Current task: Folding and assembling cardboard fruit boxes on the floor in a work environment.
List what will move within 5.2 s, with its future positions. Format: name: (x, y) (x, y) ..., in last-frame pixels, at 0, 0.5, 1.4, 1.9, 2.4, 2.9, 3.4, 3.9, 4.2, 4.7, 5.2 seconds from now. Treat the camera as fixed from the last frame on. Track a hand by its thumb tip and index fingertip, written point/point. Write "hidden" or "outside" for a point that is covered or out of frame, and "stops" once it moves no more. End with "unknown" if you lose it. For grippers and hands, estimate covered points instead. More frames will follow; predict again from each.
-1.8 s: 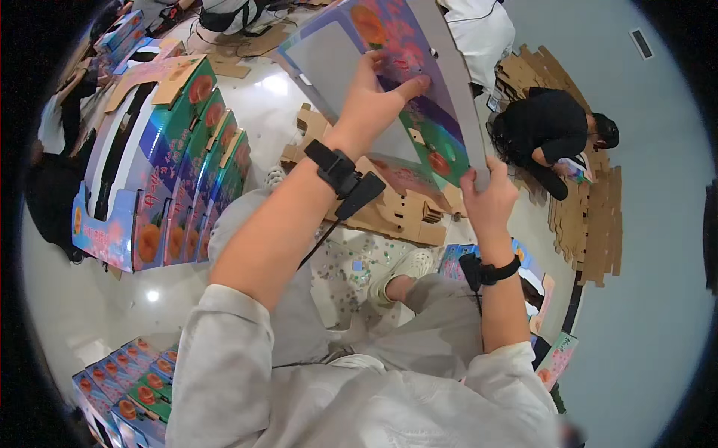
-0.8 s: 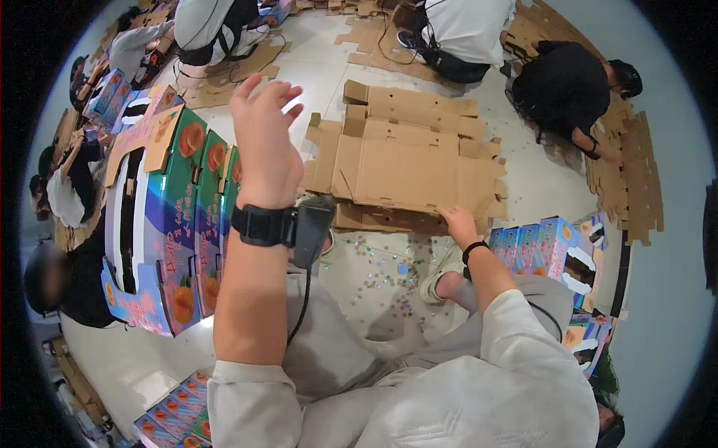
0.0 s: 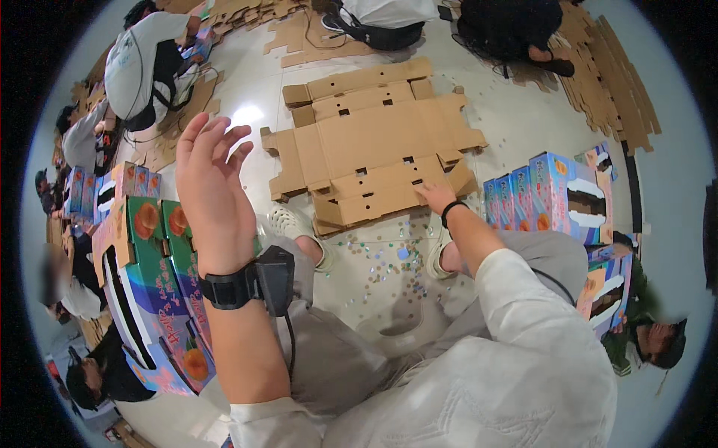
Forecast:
colorful peach-print cardboard box: hidden (589, 302) (641, 242) (429, 132) (383, 65) (430, 128) (418, 119) (418, 128) (396, 113) (413, 120) (420, 132)
left hand: (217, 126)/(213, 115) (267, 96)/(267, 85) (384, 137)/(389, 133) (338, 105)/(358, 99) (323, 172)/(210, 63) (403, 150)/(327, 72) (405, 143)/(341, 62) (394, 152)/(346, 70) (358, 133)/(301, 77) (316, 126)/(273, 99) (270, 160)/(260, 121)
right hand: (427, 197)/(415, 188) (582, 131)/(587, 120) (677, 299)/(688, 314) (560, 288)/(567, 310) (559, 113)/(551, 66) (532, 83)/(507, 75) (514, 103)/(500, 102) (583, 99)/(552, 93) (466, 129)/(477, 101) (518, 112)/(501, 113) (546, 107)/(534, 103)

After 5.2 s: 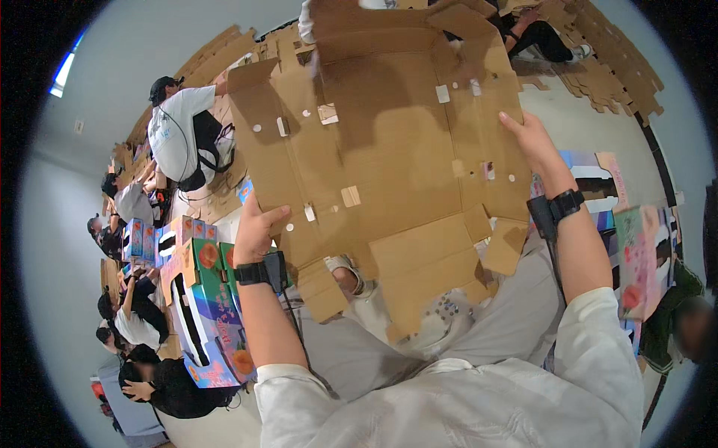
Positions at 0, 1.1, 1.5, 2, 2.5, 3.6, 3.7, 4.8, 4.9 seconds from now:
colorful peach-print cardboard box: (387, 168) (422, 142) (401, 91) (394, 176) stops
left hand: (289, 207)/(280, 181) (235, 179)/(228, 171) (210, 192)/(208, 186) (205, 206)/(199, 202) (221, 190)/(211, 186) (277, 191)/(280, 177) (270, 193)/(276, 180) (317, 171)/(321, 163) (315, 174)/(319, 166)
right hand: (499, 111)/(494, 110) (476, 96)/(472, 95) (442, 71)/(433, 70) (436, 195)/(431, 190) (416, 225)/(413, 229) (479, 211)/(471, 199) (479, 210)/(471, 198) (592, 145)/(600, 122) (609, 242)/(632, 209)

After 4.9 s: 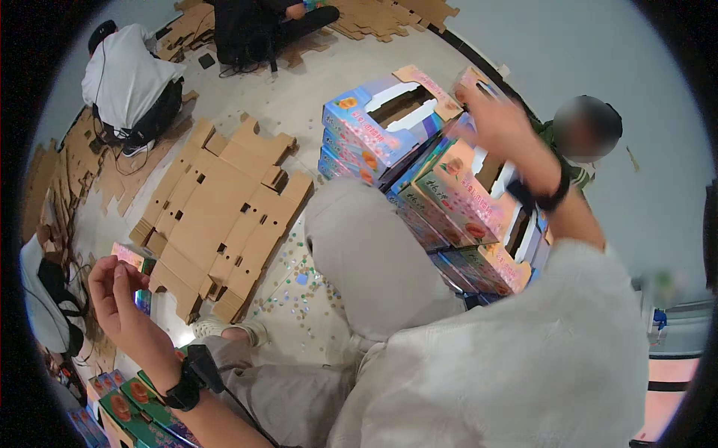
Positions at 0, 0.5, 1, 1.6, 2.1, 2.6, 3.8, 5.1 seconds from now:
colorful peach-print cardboard box: (469, 185) (481, 121) (145, 196) (170, 240) (185, 226) (178, 241) (165, 247) (201, 208)
left hand: (119, 270)/(119, 258) (153, 255)/(146, 245) (95, 267)/(69, 259) (123, 293)/(94, 280) (139, 266)/(117, 254) (157, 253)/(121, 259) (143, 245)/(105, 258) (91, 313)/(81, 322)
right hand: (447, 138)/(455, 95) (469, 225)/(501, 172) (310, 260)/(263, 293) (193, 167)/(193, 127) (208, 137)/(219, 111) (181, 194)/(182, 178) (231, 327)/(204, 295) (241, 131)/(238, 128)

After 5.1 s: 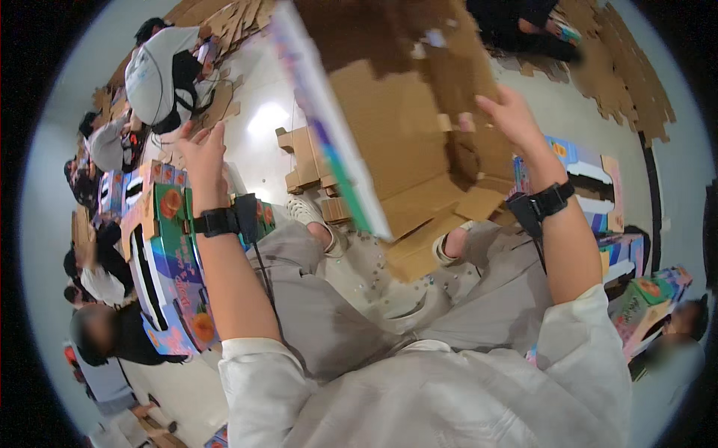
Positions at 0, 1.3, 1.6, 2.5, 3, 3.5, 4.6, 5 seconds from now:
colorful peach-print cardboard box: (393, 123) (441, 43) (391, 130) (385, 144) stops
colorful peach-print cardboard box: hidden (617, 295) (617, 295) (617, 295) (630, 295) (474, 24) (363, 126) (341, 121)
left hand: (224, 116)/(203, 115) (191, 128)/(190, 123) (212, 123)/(212, 117) (260, 97)/(263, 89) (317, 108)/(320, 104) (311, 109)/(269, 50) (323, 129)/(272, 96) (326, 124)/(272, 93)
right hand: (479, 100)/(475, 94) (465, 41)/(457, 33) (401, 167)/(399, 159) (431, 93)/(434, 94) (589, 309)/(628, 298) (522, 203)/(545, 171) (439, 64)/(440, 71) (433, 76)/(432, 81)

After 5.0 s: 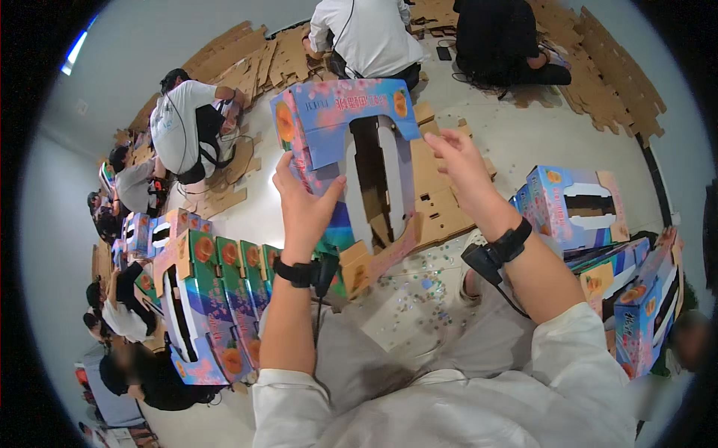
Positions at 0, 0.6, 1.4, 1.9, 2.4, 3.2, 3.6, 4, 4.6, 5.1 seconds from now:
colorful peach-print cardboard box: (353, 179) (388, 163) (333, 173) (350, 161) (321, 165) (421, 169) (426, 140) (414, 159) (395, 185) (395, 185)
left hand: (342, 182)/(294, 156) (381, 194)/(346, 154) (291, 160)/(259, 154) (311, 159)/(270, 154) (281, 154)/(243, 158) (258, 183)/(244, 178) (260, 173)/(250, 166) (253, 177)/(246, 168) (267, 179)/(261, 170) (282, 164)/(285, 156)
right hand: (425, 132)/(428, 135) (401, 152)/(384, 161) (415, 226)/(410, 202) (401, 230)/(400, 210) (387, 271)/(397, 256) (484, 136)/(476, 131) (476, 99)/(473, 95) (418, 195)/(418, 187) (411, 243)/(412, 246) (577, 193)/(590, 174)

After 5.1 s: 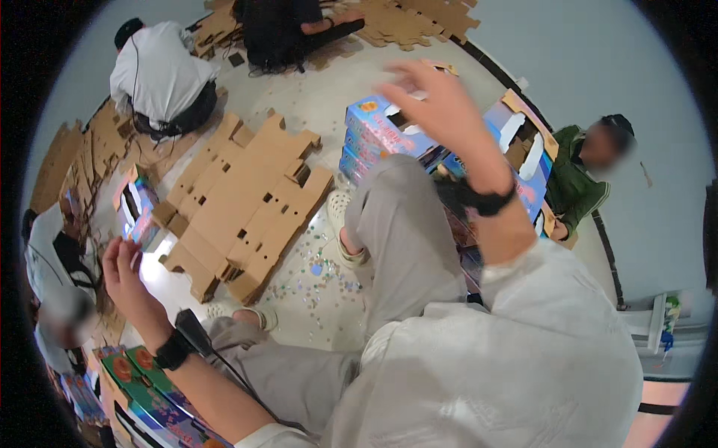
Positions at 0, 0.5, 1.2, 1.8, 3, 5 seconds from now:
colorful peach-print cardboard box: (516, 155) (487, 91) (186, 207) (211, 205) (210, 176) (204, 214)
left hand: (122, 247)/(122, 238) (163, 218)/(158, 209) (175, 244)/(113, 219) (190, 234)/(135, 220) (227, 220)/(180, 193) (231, 228)/(187, 203)
right hand: (381, 100)/(389, 79) (474, 174)/(505, 123) (251, 135)/(249, 92) (242, 133)/(248, 128) (230, 141)/(210, 161) (216, 200)/(217, 184)

